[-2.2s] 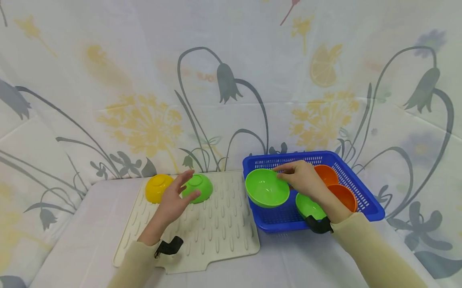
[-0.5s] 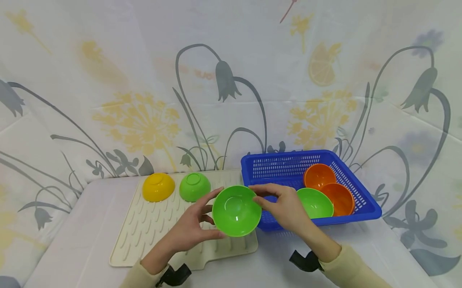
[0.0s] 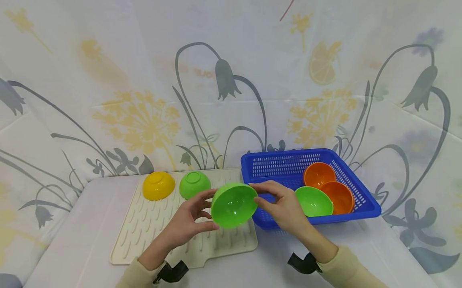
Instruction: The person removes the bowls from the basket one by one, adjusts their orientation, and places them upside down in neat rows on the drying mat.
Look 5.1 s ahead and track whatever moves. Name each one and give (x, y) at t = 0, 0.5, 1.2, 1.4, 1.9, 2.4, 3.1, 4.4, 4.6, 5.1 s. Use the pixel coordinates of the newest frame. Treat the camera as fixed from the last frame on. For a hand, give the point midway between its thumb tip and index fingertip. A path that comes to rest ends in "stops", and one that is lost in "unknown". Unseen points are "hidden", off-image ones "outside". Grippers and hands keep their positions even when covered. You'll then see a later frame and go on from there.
green plastic bowl: (234, 206) (231, 204) (232, 208) (232, 209) (229, 212) (225, 211) (212, 213) (224, 186) (226, 186) (228, 184)
left hand: (221, 206) (218, 206) (222, 215) (222, 215) (217, 212) (216, 208) (208, 210) (220, 185) (223, 184) (223, 182)
right hand: (253, 192) (251, 195) (243, 200) (244, 201) (241, 205) (236, 208) (224, 213) (236, 186) (238, 186) (240, 185)

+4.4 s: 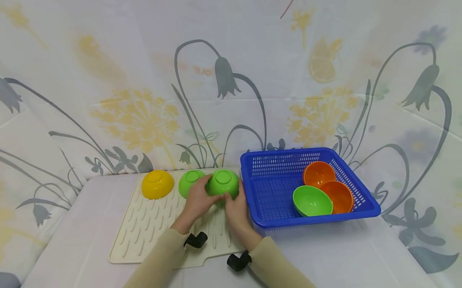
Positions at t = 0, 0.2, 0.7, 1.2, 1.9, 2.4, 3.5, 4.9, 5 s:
right hand: (236, 185) (237, 185) (240, 184) (235, 183) (229, 167) (257, 151) (297, 183) (304, 187) (304, 186)

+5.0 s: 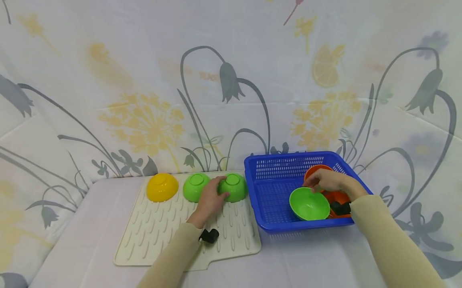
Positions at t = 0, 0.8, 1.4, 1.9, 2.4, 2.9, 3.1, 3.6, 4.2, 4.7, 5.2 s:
green plastic bowl: (309, 204) (302, 191) (293, 184) (278, 196) (262, 204) (250, 203) (247, 202) (243, 197) (241, 195) (238, 195) (236, 199)
left hand: (230, 184) (230, 184) (231, 185) (233, 188) (247, 200) (240, 200) (236, 199) (229, 197) (229, 198) (231, 202) (228, 198)
right hand: (308, 190) (307, 179) (301, 173) (288, 181) (272, 187) (263, 188) (261, 187) (260, 186) (260, 186) (255, 185) (252, 190)

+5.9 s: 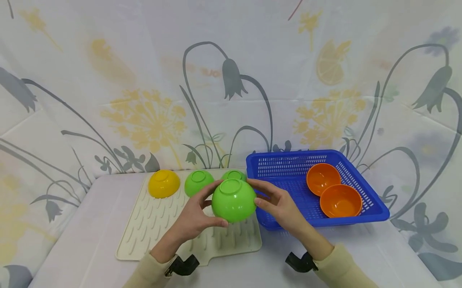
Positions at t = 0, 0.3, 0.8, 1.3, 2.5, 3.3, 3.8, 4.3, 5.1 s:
green plastic bowl: (234, 201) (229, 202) (218, 210) (196, 219) (155, 218) stops
left hand: (229, 199) (225, 201) (214, 209) (195, 216) (154, 218) stops
right hand: (253, 190) (249, 196) (234, 208) (210, 213) (172, 218) (172, 216) (177, 203) (208, 175) (320, 157)

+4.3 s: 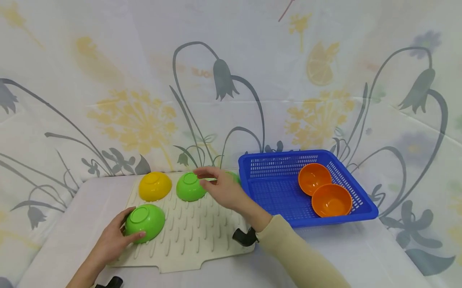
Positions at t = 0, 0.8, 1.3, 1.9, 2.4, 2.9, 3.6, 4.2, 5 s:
larger orange plastic bowl: (332, 201) (332, 201) (332, 201) (326, 201) (321, 196) (308, 185) (286, 185) (261, 203) (232, 213)
left hand: (144, 219) (144, 219) (144, 219) (144, 219) (144, 219) (144, 219) (145, 207) (176, 205) (213, 209)
right hand: (200, 177) (311, 157) (323, 179) (328, 188) (326, 182) (314, 171) (296, 173) (273, 188) (246, 197)

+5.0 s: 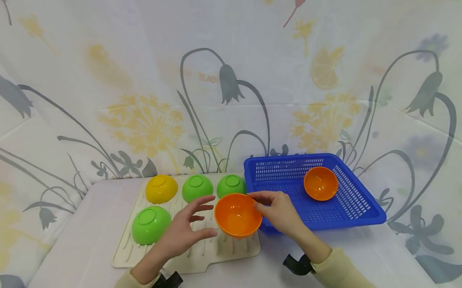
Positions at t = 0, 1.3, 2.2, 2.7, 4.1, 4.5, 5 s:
larger orange plastic bowl: (238, 215) (233, 211) (227, 210) (228, 210) (215, 215) (211, 217) (203, 219)
left hand: (219, 211) (223, 208) (219, 210) (226, 219) (217, 215) (211, 216) (204, 213)
right hand: (252, 200) (248, 198) (242, 200) (238, 200) (224, 208) (219, 209) (212, 211)

